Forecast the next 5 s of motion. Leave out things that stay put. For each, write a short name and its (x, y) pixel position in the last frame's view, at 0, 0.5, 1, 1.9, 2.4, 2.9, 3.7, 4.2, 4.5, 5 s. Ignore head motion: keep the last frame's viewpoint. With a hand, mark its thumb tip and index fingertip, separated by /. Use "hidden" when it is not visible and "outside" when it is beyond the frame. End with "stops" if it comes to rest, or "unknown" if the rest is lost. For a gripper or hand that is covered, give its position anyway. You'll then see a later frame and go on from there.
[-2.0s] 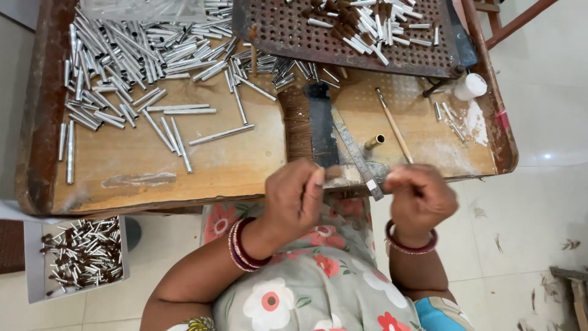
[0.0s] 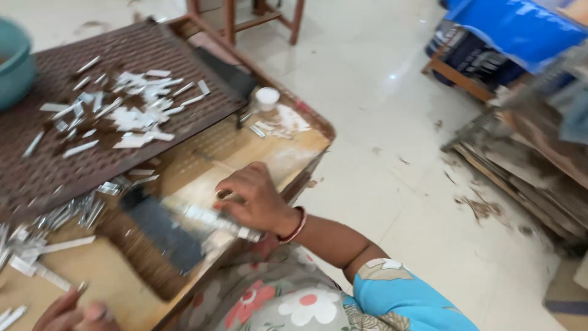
short brass tube: (230, 196) (213, 196) (221, 191) (213, 195) (202, 203) stops
tuft of brown bristles: hidden hidden hidden hidden (225, 234) (211, 257) (214, 256) (216, 255) (222, 254) (222, 264)
short silver ferrule: hidden hidden hidden hidden hidden hidden hidden (147, 275) (203, 270) (210, 272)
right hand: (215, 207)/(222, 194) (207, 210)/(214, 196) (213, 205)/(221, 191) (212, 181)/(216, 177) (234, 226)/(234, 218) (222, 255)/(226, 237) (225, 225)/(232, 214) (218, 251)/(220, 239) (228, 248)/(226, 242) (223, 261)/(226, 254)

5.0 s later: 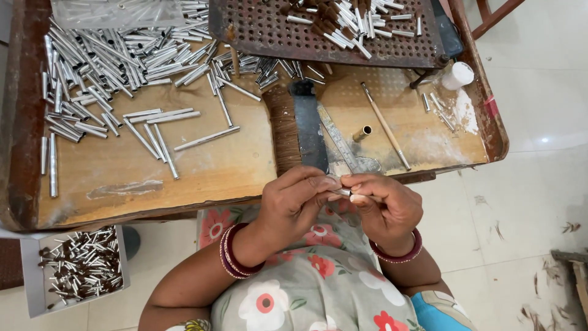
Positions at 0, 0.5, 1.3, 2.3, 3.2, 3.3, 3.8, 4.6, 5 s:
wooden stylus with metal tips: (385, 126) (385, 126) (385, 126) (352, 188) (380, 132) stops
tuft of brown bristles: (355, 192) (358, 192) (359, 195) hidden (320, 177) (328, 183) (326, 190) (219, 143) (221, 147)
short silver ferrule: (341, 191) (336, 190) (339, 193) (285, 154) (331, 184) (338, 192) (339, 200) (469, 110) (462, 74)
left hand: (328, 191)/(334, 181) (326, 191)/(328, 183) (330, 197)/(333, 181) (287, 159)/(291, 154) (335, 196)/(328, 197) (341, 203)/(335, 197) (320, 188)/(326, 186) (198, 140)/(200, 141) (202, 143)/(203, 143)
right hand: (357, 192)/(359, 188) (351, 221)/(361, 179) (358, 202)/(357, 185) (361, 192)/(368, 187) (356, 193)/(360, 175) (343, 213)/(348, 191) (343, 211)/(347, 198) (473, 121)/(479, 118) (464, 82)/(471, 79)

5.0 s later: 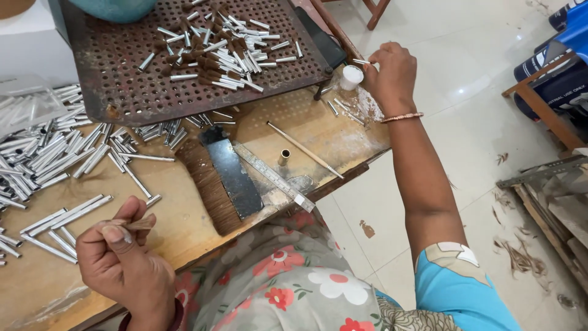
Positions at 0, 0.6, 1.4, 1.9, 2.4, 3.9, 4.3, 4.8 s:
tuft of brown bristles: (140, 223) (199, 216) (242, 172) (269, 165) (291, 159) hidden (300, 190) (285, 205)
left hand: (114, 230)/(118, 226) (176, 216)/(187, 211) (250, 175)/(250, 171) (288, 166)/(283, 123) (274, 181)/(253, 115) (208, 217)/(202, 213) (272, 199)/(274, 188) (276, 206)/(281, 212)
right hand: (367, 68)/(371, 64) (315, 143)/(321, 114) (308, 159)/(310, 157) (297, 151)/(296, 151) (292, 201)/(293, 147) (286, 159)/(292, 156) (318, 183)/(314, 179) (290, 212)/(292, 195)

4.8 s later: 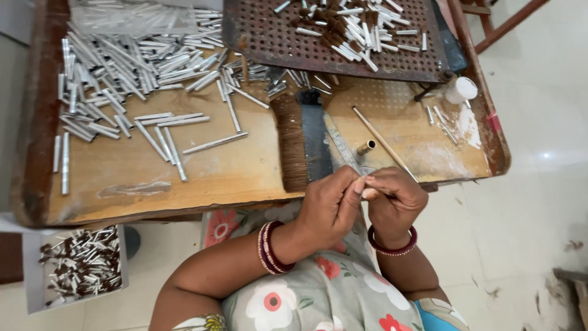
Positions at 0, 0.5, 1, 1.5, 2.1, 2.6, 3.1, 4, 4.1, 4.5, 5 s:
wooden stylus with metal tips: (385, 143) (385, 143) (385, 143) (385, 143) (385, 143) (385, 143) (385, 143) (385, 143) (385, 143) (387, 138) (352, 188)
tuft of brown bristles: (364, 185) (401, 170) (399, 169) (379, 183) (371, 199) (370, 198) (362, 201) hidden hidden hidden hidden
short silver ferrule: hidden hidden hidden (303, 161) (356, 198) (345, 195) (348, 200) (371, 181) (362, 177) (311, 158) (299, 156)
left hand: (361, 180)/(359, 188) (169, 110)/(173, 103) (147, 122)/(143, 117) (280, 170)/(285, 152) (330, 199)/(346, 188) (332, 196)/(339, 185) (335, 203)/(339, 192) (293, 153)/(298, 135) (316, 167)/(319, 151) (312, 167)/(313, 160) (296, 161)/(299, 157)
right hand: (364, 193)/(368, 180) (415, 167)/(414, 165) (413, 165)/(413, 163) (392, 178)/(389, 172) (376, 199)/(373, 193) (358, 228)/(371, 176) (370, 248)/(382, 181) (380, 188)/(386, 183) (364, 187)/(372, 182) (396, 143)/(403, 138) (362, 192)/(369, 188)

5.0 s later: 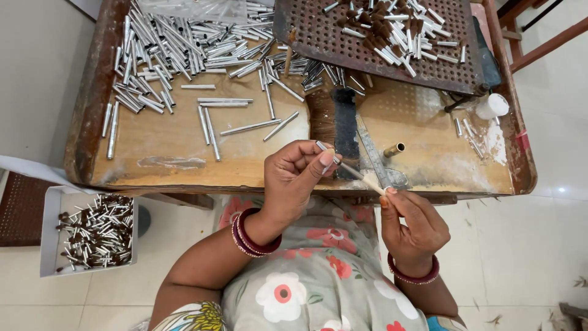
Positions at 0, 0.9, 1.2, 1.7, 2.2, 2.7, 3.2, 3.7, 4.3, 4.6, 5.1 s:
wooden stylus with metal tips: (377, 189) (423, 133) stops
tuft of brown bristles: hidden (366, 191) (361, 195) (365, 191) (375, 201) (385, 205) (384, 205) (374, 174) hidden hidden hidden
short silver ferrule: (328, 153) (370, 197) (370, 203) (369, 201) (380, 209) (390, 214) (390, 215) (385, 181) hidden hidden hidden
left hand: (325, 157)/(328, 153) (370, 203)/(370, 192) (362, 190)/(363, 190) (367, 203)/(366, 201) (376, 215)/(383, 205) (360, 232)/(359, 219) (369, 220)/(370, 211) (371, 191)/(367, 178) (458, 298)/(494, 278) outside/(570, 323) unknown
right hand: (384, 195)/(393, 191) (371, 209)/(375, 197) (372, 212)/(376, 204) (366, 212)/(371, 206) (382, 219)/(395, 211) (396, 222)/(397, 217) (389, 224)/(395, 220) (383, 189)/(386, 184) (437, 125)/(465, 109) (418, 139)/(436, 130) (412, 129)/(420, 130)

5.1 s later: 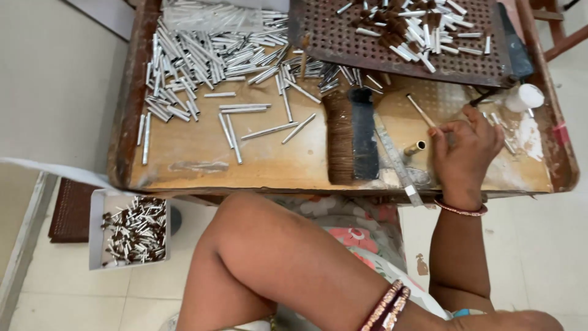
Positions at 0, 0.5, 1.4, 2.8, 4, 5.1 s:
short brass tube: (414, 148) (414, 148) (414, 148) (414, 148) (411, 173) (416, 168)
tuft of brown bristles: hidden hidden (329, 194) (427, 168) (414, 171) (418, 166)
right hand: (431, 135)/(439, 136) (419, 157)/(433, 158) (337, 190)/(340, 187) (441, 173)/(441, 169) (398, 178)/(411, 161) (399, 172)/(417, 172)

